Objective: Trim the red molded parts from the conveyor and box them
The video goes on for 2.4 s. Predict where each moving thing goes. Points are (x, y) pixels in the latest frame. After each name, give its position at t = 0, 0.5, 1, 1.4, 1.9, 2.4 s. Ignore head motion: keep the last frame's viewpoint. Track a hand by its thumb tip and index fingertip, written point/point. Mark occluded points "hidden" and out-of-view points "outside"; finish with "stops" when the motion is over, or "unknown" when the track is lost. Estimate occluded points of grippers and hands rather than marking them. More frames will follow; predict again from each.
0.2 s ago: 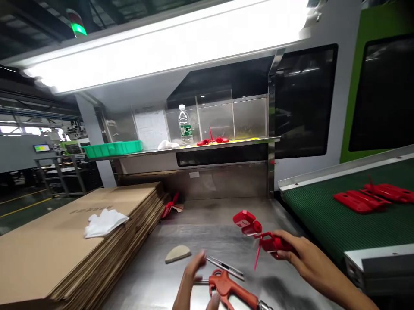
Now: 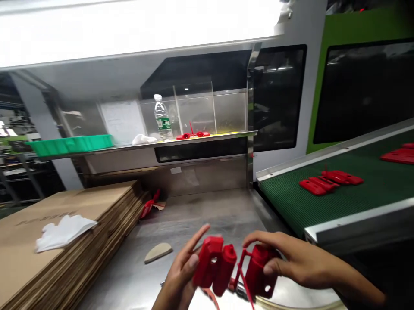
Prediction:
red molded plastic part: (214, 263) (193, 286) (200, 278) (198, 294) outside (179, 298)
red molded plastic part: (262, 270) (242, 269) (246, 267) (249, 278) (227, 289) (225, 277)
thin red plastic sprue: (242, 272) (217, 280) (222, 268) (226, 285) (199, 296) (201, 285)
left hand: (201, 254)/(205, 231) (185, 266)/(201, 262) (171, 262)/(204, 253) (163, 272)/(201, 256) (153, 292)/(178, 271) (172, 287)/(186, 272)
right hand: (262, 271)/(246, 252) (252, 264)/(239, 247) (253, 257)/(240, 248) (255, 265)/(246, 255) (239, 298)/(226, 271) (231, 262)/(220, 260)

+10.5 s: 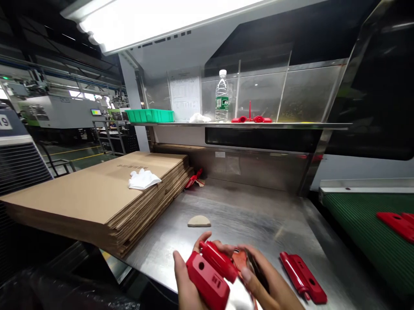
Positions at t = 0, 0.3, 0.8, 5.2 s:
red molded plastic part: (212, 272) (200, 278) (188, 287) (150, 264)
metal tweezers: hidden (235, 223) (236, 239) (236, 239)
left hand: (185, 250)/(207, 237) (193, 255)/(203, 247) (180, 255)/(197, 255) (128, 262)/(149, 245)

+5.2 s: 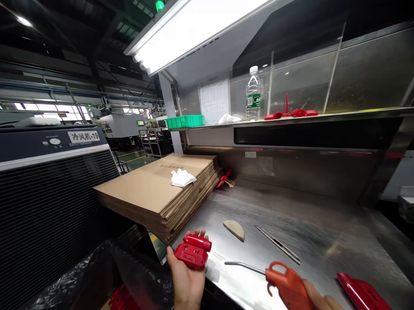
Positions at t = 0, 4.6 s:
red molded plastic part: (365, 294) outside
metal tweezers: (278, 245) (262, 229)
left hand: (176, 246)/(191, 234) (233, 282)/(251, 272)

